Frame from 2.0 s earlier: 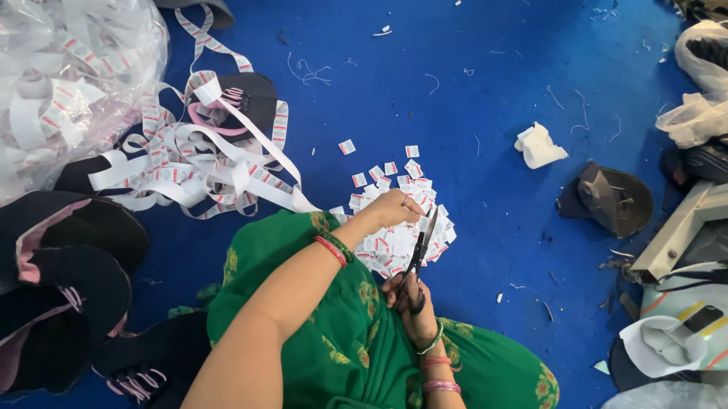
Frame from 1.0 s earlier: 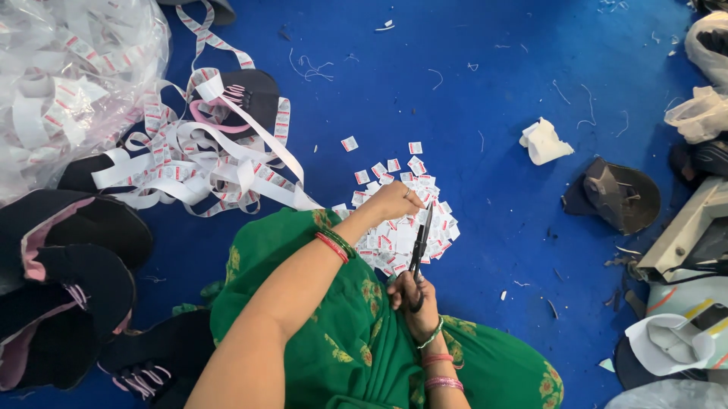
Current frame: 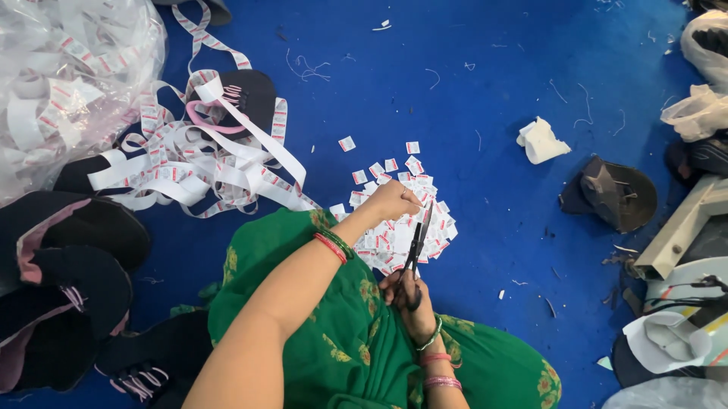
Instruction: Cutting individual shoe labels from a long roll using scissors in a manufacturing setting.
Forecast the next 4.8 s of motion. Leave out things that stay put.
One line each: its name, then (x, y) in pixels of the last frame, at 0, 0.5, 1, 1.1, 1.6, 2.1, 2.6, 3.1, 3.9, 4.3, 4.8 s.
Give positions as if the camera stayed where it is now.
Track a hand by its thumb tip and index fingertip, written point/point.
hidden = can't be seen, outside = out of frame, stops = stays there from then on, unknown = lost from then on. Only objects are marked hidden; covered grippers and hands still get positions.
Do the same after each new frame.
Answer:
black scissors: (415, 248) (453, 261) (423, 252) (422, 252) (414, 251) (453, 260) (418, 251) (411, 251) (446, 252) (455, 256) (412, 251)
left hand: (417, 211)/(419, 208) (413, 265)/(417, 265) (416, 200)/(416, 201) (416, 197)/(417, 198) (419, 208)/(420, 207) (416, 264)/(420, 265) (412, 197)/(415, 197) (414, 207)/(416, 208) (418, 236)/(423, 235) (416, 231)/(424, 231) (415, 209)/(417, 209)
right hand: (409, 270)/(385, 285) (428, 270)/(422, 273) (425, 269)/(397, 276) (423, 269)/(395, 277) (405, 273)/(390, 281) (428, 270)/(424, 272) (419, 269)/(389, 278) (402, 272)/(386, 283) (437, 267)/(421, 270) (438, 265)/(426, 269) (406, 270)/(388, 282)

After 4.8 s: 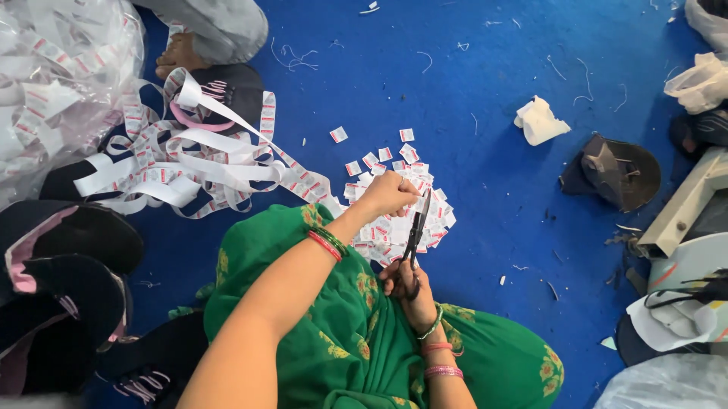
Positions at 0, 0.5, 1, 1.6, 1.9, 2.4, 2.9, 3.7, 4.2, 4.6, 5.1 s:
black scissors: (413, 240) (457, 246) (414, 242) (410, 241) (434, 248) (463, 250) (451, 249) stops
long white printed label ribbon: (303, 182) (300, 181) (301, 182) (301, 184) (304, 183) (309, 187) (318, 195) (301, 180) (311, 177) (320, 179) (324, 180)
pile of cut white labels: (399, 218) (399, 218) (399, 218) (399, 218) (399, 218) (399, 218) (399, 218) (375, 206) (375, 197) (378, 200) (381, 197)
left hand: (414, 198)/(416, 197) (416, 244)/(421, 245) (410, 191)/(411, 189) (416, 197)/(417, 195) (401, 180)/(400, 179) (413, 215)/(411, 214) (320, 106)/(326, 105) (291, 74)/(299, 74) (304, 72)/(312, 71) (313, 73)/(320, 74) (321, 73)/(329, 74)
right hand: (407, 260)/(389, 271) (431, 257)/(425, 261) (415, 259)/(387, 270) (400, 264)/(382, 278) (418, 258)/(412, 268) (441, 261)/(450, 263) (393, 264)/(429, 262) (420, 235)/(416, 221) (392, 208)/(395, 200) (402, 154)/(411, 141) (365, 214)/(367, 203)

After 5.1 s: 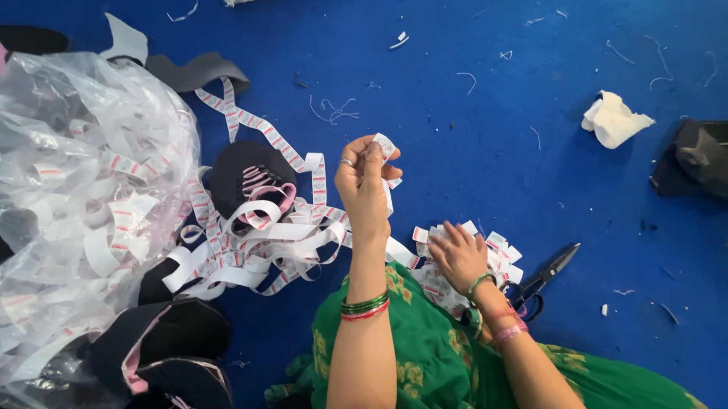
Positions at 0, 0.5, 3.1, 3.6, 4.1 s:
long white printed label ribbon: (396, 249) (355, 229) hidden outside (311, 398)
pile of cut white labels: (464, 267) (467, 264) (448, 268) stops
left hand: (375, 144)/(383, 141) (391, 150)/(398, 144) unknown
right hand: (432, 252)/(430, 239) (392, 231)/(387, 204) outside outside outside

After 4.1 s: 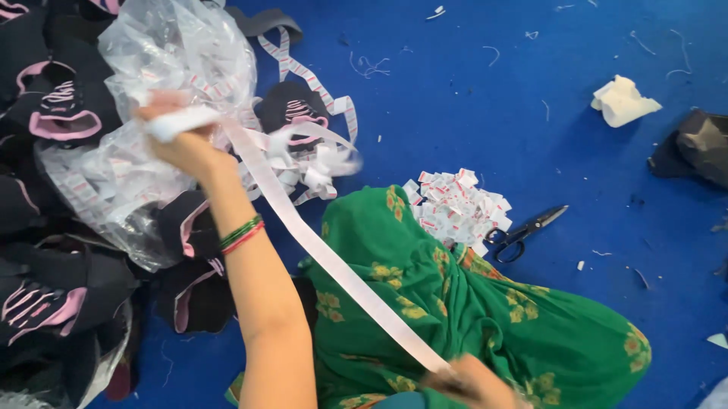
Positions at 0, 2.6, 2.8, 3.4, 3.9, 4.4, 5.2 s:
long white printed label ribbon: (318, 250) (317, 255) (377, 279) (449, 333) (449, 317) (417, 266) (415, 279)
left hand: (134, 108)/(154, 94) (108, 196)/(71, 164) (332, 227)/(319, 183) (341, 317)/(355, 298) (484, 280)/(498, 231) (508, 268)/(526, 269) (500, 289)/(521, 296)

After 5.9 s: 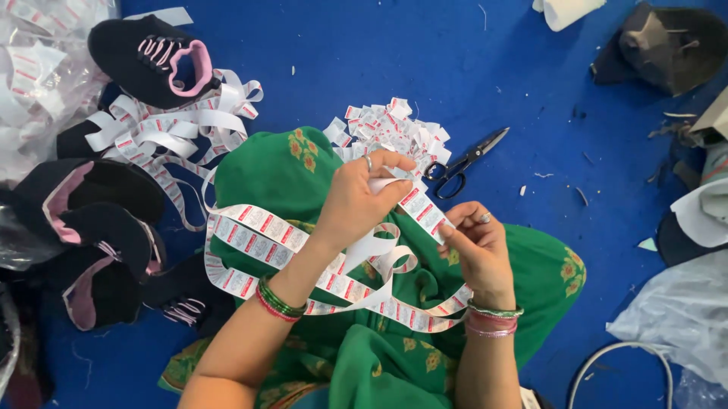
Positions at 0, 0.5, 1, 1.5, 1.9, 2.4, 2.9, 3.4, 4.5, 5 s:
black scissors: (464, 162) (464, 162) (480, 169) (490, 183) (488, 183) (482, 183) (478, 181) (476, 181) (433, 177) (476, 171)
long white printed label ribbon: (337, 282) (335, 287) (340, 279) (344, 279) (349, 280) (348, 279) (348, 278) (349, 276) (358, 246) (365, 254)
left hand: (407, 183)/(410, 171) (379, 139)/(381, 140) (369, 104)/(371, 102) (385, 116)/(386, 112) (380, 120)/(380, 116) (378, 125)/(381, 122) (380, 127)/(382, 124) (380, 126)/(384, 123) (422, 129)/(423, 127) (432, 185)/(432, 182)
right hand: (446, 225)/(450, 220) (477, 178)/(473, 174) (455, 183)/(473, 201) (473, 196)/(466, 194) (475, 189)/(470, 189) (475, 186)/(466, 188) (472, 186)/(463, 189) (469, 186)/(461, 188) (432, 205)/(417, 212) (450, 195)/(448, 200)

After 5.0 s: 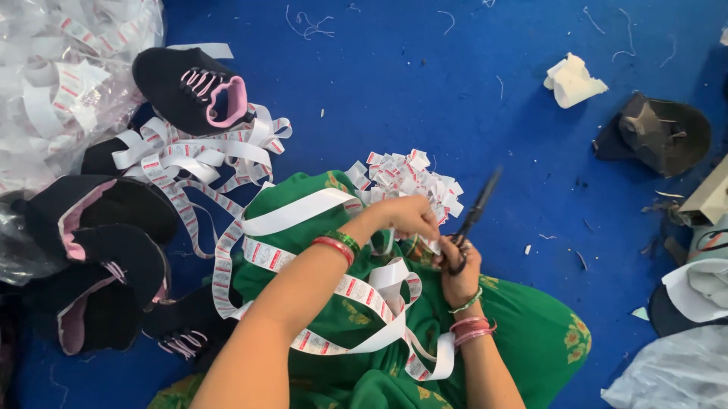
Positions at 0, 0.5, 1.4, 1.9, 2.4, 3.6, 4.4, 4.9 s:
black scissors: (470, 219) (434, 226) (478, 223) (431, 224) (448, 220) (465, 221) (433, 221) (445, 221)
left hand: (429, 228)/(428, 225) (424, 174)/(420, 179) (432, 225)/(436, 220) (424, 178)/(426, 176) (430, 208)/(431, 206) (428, 223)/(429, 219) (424, 192)/(424, 188) (418, 173)/(418, 173)
right hand: (445, 239)/(442, 244) (442, 245)/(414, 254) (451, 236)/(444, 243) (437, 243)/(409, 252) (430, 242)/(424, 250) (439, 240)/(432, 248) (423, 245)/(414, 256) (452, 238)/(422, 248)

